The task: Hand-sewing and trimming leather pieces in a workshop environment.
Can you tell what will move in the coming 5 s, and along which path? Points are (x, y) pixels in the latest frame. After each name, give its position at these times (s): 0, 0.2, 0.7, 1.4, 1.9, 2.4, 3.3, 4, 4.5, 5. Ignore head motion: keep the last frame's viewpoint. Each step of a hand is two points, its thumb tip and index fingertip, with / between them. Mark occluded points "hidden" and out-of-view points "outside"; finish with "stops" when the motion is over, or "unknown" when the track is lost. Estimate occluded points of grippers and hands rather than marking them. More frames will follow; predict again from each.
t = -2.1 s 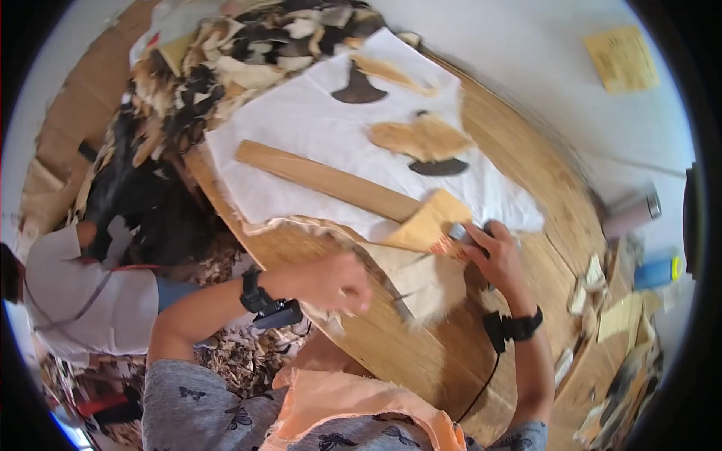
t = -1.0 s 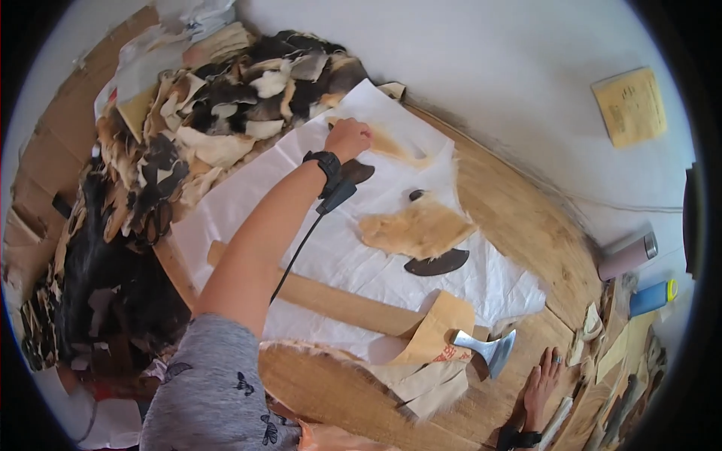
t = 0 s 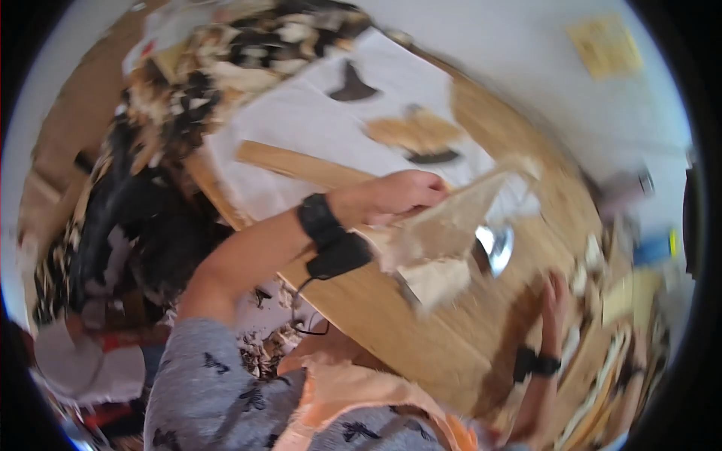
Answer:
tan fur scrap with pale backing: (449, 222) (467, 293) (441, 328) (442, 309) stops
shiny fan-shaped leather knife: (493, 245) (493, 245) (493, 245) (493, 245) (493, 245) (473, 229) (527, 248) (530, 241) (504, 219) (473, 192)
white paper pattern with orange printed back: (344, 152) (344, 152) (344, 152) (344, 152) (344, 152) (394, 167) (388, 216) (392, 216) (394, 170) (385, 164)
left hand: (447, 199)/(446, 205) (470, 271)/(467, 277) (418, 321)/(414, 317) (414, 300)/(395, 301) (399, 258)/(384, 251) (404, 221)/(397, 205) (391, 281)/(424, 290) (391, 267)/(422, 267) (396, 186)/(390, 176) (381, 174)/(365, 147)
right hand: (545, 284)/(548, 273) (529, 280)/(517, 263) (481, 303)/(483, 301) (490, 278)/(493, 278) (503, 268)/(522, 256) (472, 237)/(480, 220) (524, 252)/(524, 239) (524, 246)/(523, 229) (502, 230)/(498, 208) (476, 204)/(468, 184)

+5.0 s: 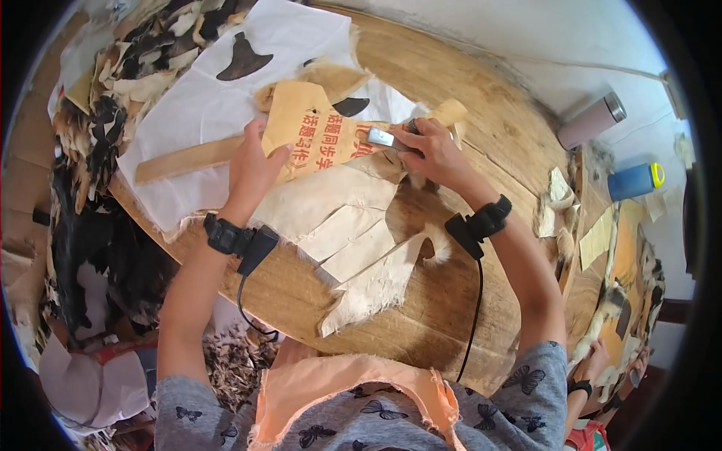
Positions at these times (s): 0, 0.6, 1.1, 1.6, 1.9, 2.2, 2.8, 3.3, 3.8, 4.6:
shiny fan-shaped leather knife: (398, 142) (422, 152) stops
white paper pattern with orange printed back: (299, 130) (275, 125) stops
sewing needle: hidden hidden hidden (478, 237) (432, 206) (431, 209) (381, 242) (363, 252) (365, 253) (364, 241)
white sewing thread: hidden hidden hidden hidden (413, 242) (410, 235) (369, 257) hidden hidden hidden
left hand: (285, 144)/(264, 120) (223, 172)/(219, 156) (236, 181)/(226, 155) (334, 210)/(363, 206) (381, 210)/(422, 244) (397, 249)/(403, 261) (345, 264)/(343, 258) (364, 265)/(360, 251) (356, 260)/(354, 257) (356, 260)/(357, 252)
right hand: (405, 154)/(390, 133) (501, 222)/(505, 208) (550, 293)/(550, 293) (484, 250)/(486, 246) (431, 206)/(428, 205) (438, 198)/(436, 199) (398, 241)/(389, 237) (380, 252)/(373, 245) (381, 255)/(372, 248) (374, 241)/(376, 235)

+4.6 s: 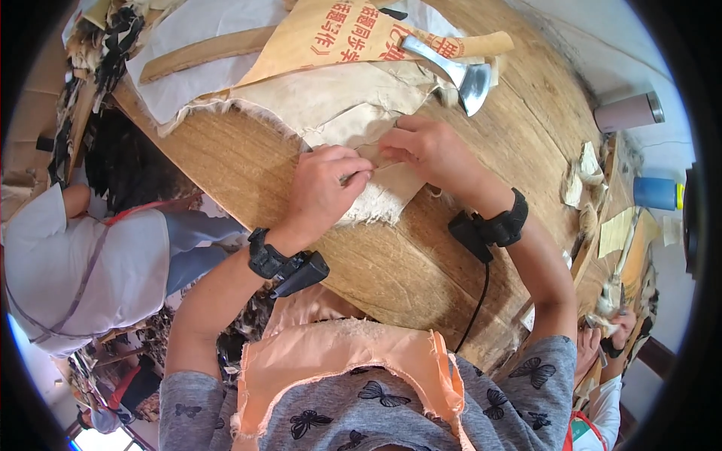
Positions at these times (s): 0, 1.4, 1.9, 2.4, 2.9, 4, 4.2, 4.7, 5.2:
sewing needle: (378, 152) (395, 211) (429, 189) (422, 197) (414, 204) (389, 169) stops
white sewing thread: hidden (385, 194) (389, 192) (392, 190) (396, 189) (376, 172) (377, 171) (383, 161) (378, 170)
left hand: (365, 173)/(368, 165) (372, 173)/(377, 162) (373, 176)/(378, 171) (372, 175)/(378, 169) (372, 175)/(379, 171) (356, 172)/(374, 158) (356, 165)/(368, 155) (356, 166)/(377, 166) (345, 156)/(375, 144)
right hand: (390, 154)/(393, 148) (422, 239)/(403, 219) (430, 196)/(431, 181) (430, 199)/(432, 192) (429, 212)/(427, 206) (402, 174)/(401, 170) (405, 174)/(402, 170) (406, 170)/(401, 164) (406, 169)/(399, 162)

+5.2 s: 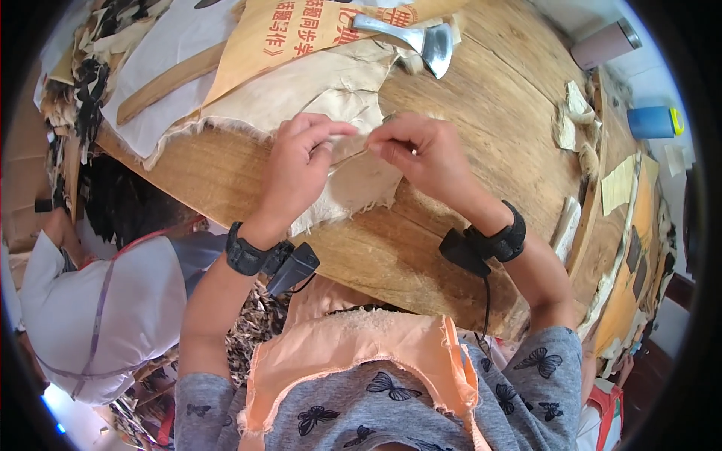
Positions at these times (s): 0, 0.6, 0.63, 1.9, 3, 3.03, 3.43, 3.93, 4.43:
tan fur scrap with pale backing: (361, 183) (362, 180) (361, 180) (356, 197) (366, 192) (366, 192) (363, 194) (366, 191) (361, 199)
sewing needle: (365, 147) (362, 140) (362, 139) (359, 153) (400, 173) (401, 172) (376, 150) (365, 149) (362, 156)
white sewing thread: (355, 153) (350, 145) (350, 145) hidden (380, 169) (379, 169) (370, 162) (358, 152) hidden
left hand: (321, 147)/(347, 128) (329, 159)/(351, 145) (330, 160)/(352, 146) (337, 153)/(337, 152) (340, 145)/(342, 142) (342, 146)/(342, 143) (333, 142)/(352, 137) (335, 156)/(354, 145) (346, 155)/(349, 150)
right hand: (383, 145)/(375, 140) (376, 139)/(372, 135) (376, 139)/(372, 135) (373, 148)/(368, 146) (419, 177)/(410, 171) (419, 177)/(411, 170) (392, 161)/(386, 153) (383, 152)/(375, 147) (378, 156)/(376, 154)

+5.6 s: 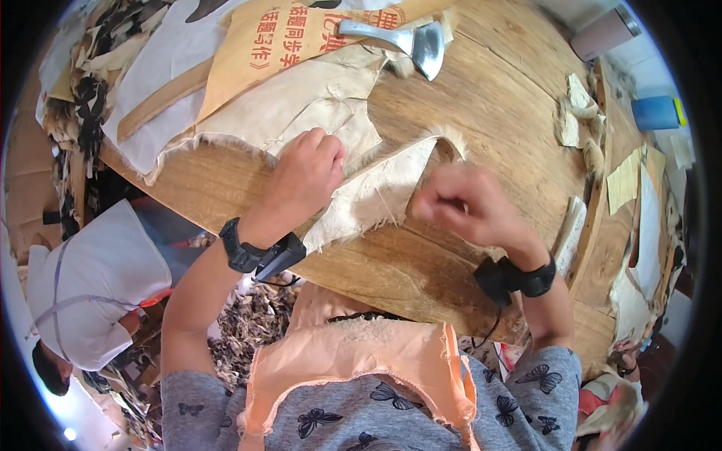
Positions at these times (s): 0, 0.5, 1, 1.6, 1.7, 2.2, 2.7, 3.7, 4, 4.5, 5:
sewing needle: (412, 212) (409, 159) (388, 158) (291, 191) (260, 211) hidden hidden hidden hidden hidden hidden
white sewing thread: (385, 203) (395, 160) (294, 171) hidden hidden hidden hidden hidden hidden hidden hidden
long white thread from spool: hidden hidden hidden hidden hidden hidden hidden hidden (105, 179) (161, 198) (153, 228)
left hand: (336, 160)/(335, 156) (366, 149)/(364, 157) (255, 155)/(256, 162) (184, 230)/(179, 218) (205, 232)/(201, 217) (158, 212)/(167, 203) (139, 192)/(142, 189) (113, 185)/(115, 183) (109, 193)/(108, 192) (190, 243)/(191, 240) (135, 218)/(137, 216)
right hand: (439, 202)/(433, 198) (422, 162)/(416, 158) (402, 159)/(397, 153) (307, 194)/(306, 193) (257, 217)/(259, 216) (208, 210)/(211, 209) (174, 128)/(167, 117) (169, 171)/(157, 140) (116, 177)/(125, 160) (95, 84)/(90, 97) (634, 291)/(621, 302)

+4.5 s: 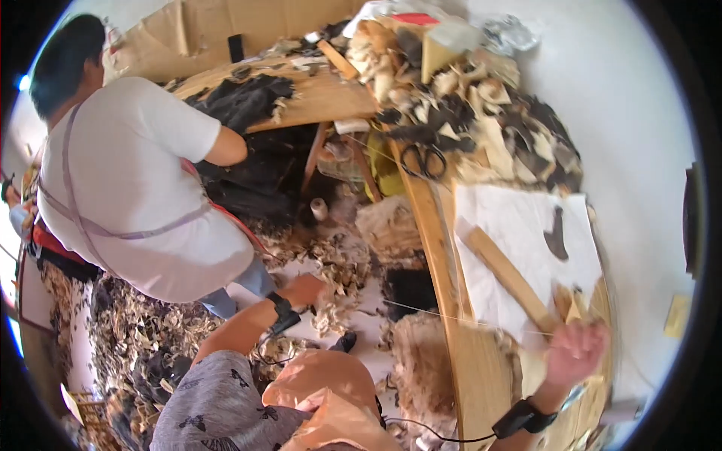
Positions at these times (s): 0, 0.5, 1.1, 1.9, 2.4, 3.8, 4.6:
sewing needle: hidden hidden hidden hidden (461, 407) (472, 435) (471, 436)
long white thread from spool: (429, 312) (412, 330) (428, 307) (452, 371) (465, 409) (469, 410) (469, 435)
left hand: (318, 295)/(320, 292) (321, 220)/(324, 221) (372, 189)/(375, 184) (463, 330)/(472, 329) (472, 409)/(477, 409) (468, 371)/(474, 367) (477, 434)/(472, 428)

